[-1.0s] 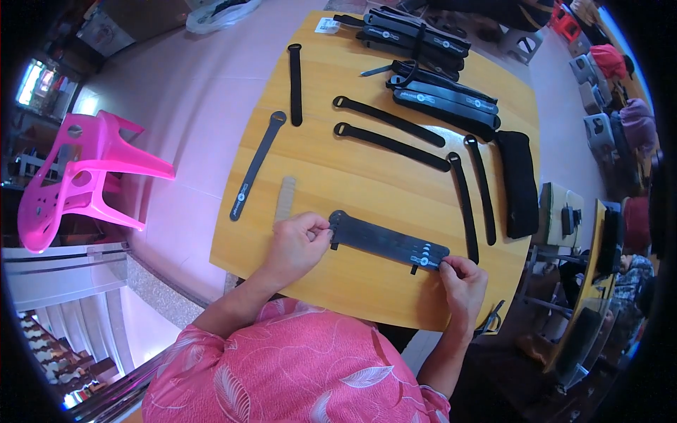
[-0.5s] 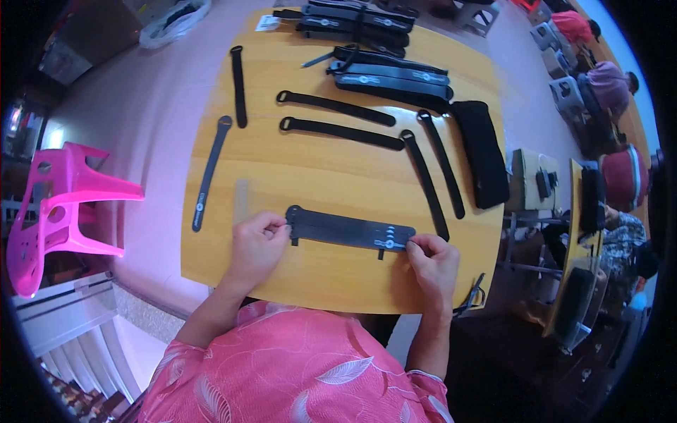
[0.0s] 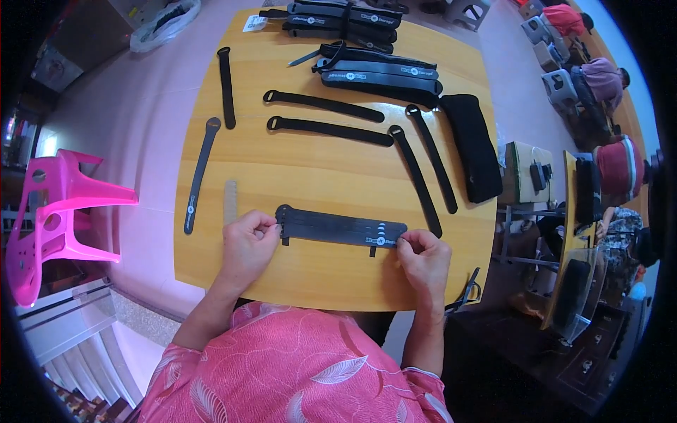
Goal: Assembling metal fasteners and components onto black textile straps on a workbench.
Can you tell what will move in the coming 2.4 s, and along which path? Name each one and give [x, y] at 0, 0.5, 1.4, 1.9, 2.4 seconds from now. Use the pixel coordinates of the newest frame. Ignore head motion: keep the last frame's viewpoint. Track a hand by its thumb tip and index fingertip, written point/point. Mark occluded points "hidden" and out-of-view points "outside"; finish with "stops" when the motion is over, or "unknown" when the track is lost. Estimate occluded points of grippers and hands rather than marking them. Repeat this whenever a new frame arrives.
left hand: [277, 229]/[274, 229] [279, 226]/[277, 225] [275, 226]/[265, 226] [297, 268]/[301, 243] [295, 261]/[297, 235]
right hand: [405, 241]/[404, 241] [406, 242]/[405, 241] [405, 236]/[412, 233] [352, 264]/[359, 240] [379, 267]/[401, 234]

